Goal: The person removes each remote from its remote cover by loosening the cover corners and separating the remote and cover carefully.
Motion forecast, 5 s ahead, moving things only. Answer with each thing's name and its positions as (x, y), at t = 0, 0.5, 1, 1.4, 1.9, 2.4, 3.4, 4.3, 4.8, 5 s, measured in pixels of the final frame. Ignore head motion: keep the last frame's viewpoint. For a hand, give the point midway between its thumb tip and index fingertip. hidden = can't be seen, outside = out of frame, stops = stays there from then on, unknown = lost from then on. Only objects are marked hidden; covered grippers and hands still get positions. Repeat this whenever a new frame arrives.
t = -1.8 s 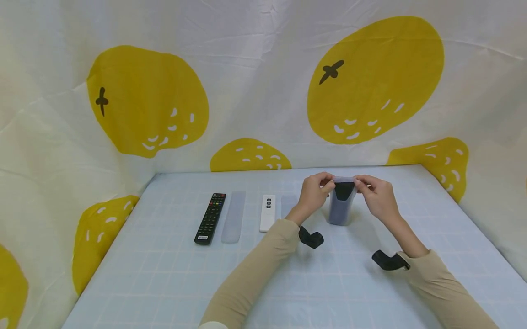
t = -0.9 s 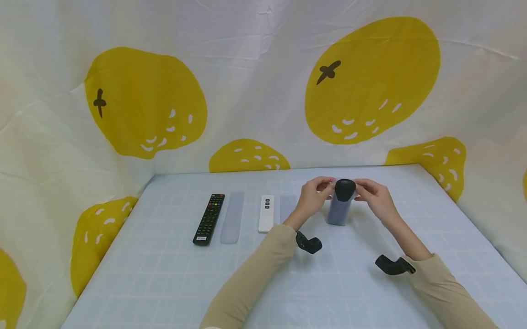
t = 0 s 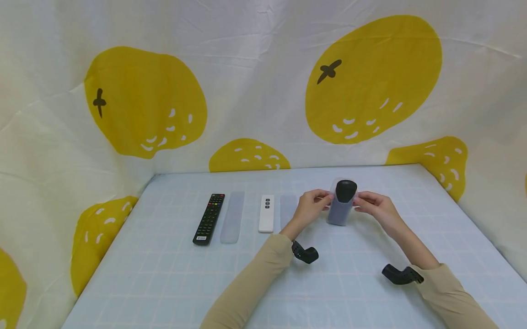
right hand: (356, 199) (355, 203) (356, 205) (355, 206) (354, 205) (354, 203) (352, 209) stops

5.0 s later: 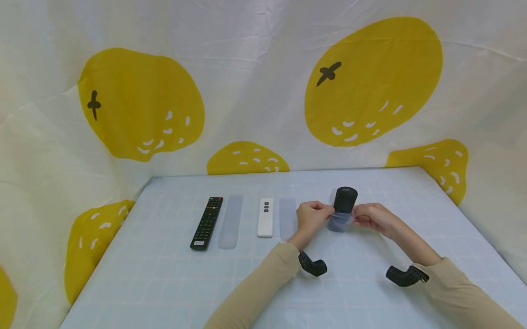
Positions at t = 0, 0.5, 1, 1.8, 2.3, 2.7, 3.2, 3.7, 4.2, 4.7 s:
left hand: (332, 211) (332, 212) (331, 216) (331, 219) (330, 218) (330, 218) (328, 216) (330, 217) (331, 215) (330, 224)
right hand: (351, 213) (350, 214) (348, 218) (348, 222) (348, 222) (348, 221) (348, 221) (349, 221) (353, 219) (350, 227)

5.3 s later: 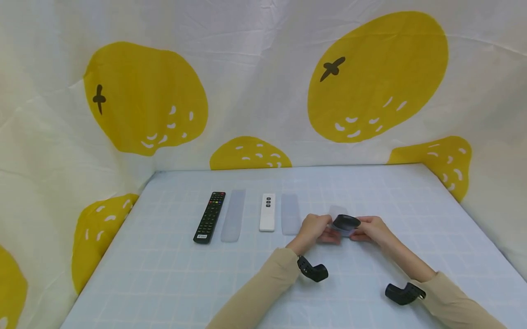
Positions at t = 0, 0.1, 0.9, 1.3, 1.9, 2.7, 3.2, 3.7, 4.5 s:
black rounded remote control: (345, 224) (343, 225) (335, 234) (337, 233) (342, 228) stops
translucent silicone remote cover: (343, 231) (344, 232) (343, 210) (344, 205) (348, 202) (344, 207) (347, 204) (341, 201) (346, 198)
right hand: (352, 225) (349, 224) (352, 207) (352, 204) (353, 199) (350, 198) (356, 190) (350, 195) (350, 188)

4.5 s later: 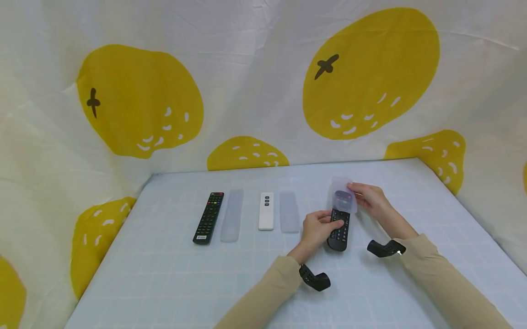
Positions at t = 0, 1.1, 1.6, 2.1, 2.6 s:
translucent silicone remote cover: (343, 195) (347, 189) (351, 185) (359, 192) hidden
left hand: (340, 220) (340, 222) (335, 221) (329, 214) unknown
right hand: (348, 185) (354, 178) (359, 174) (362, 177) unknown

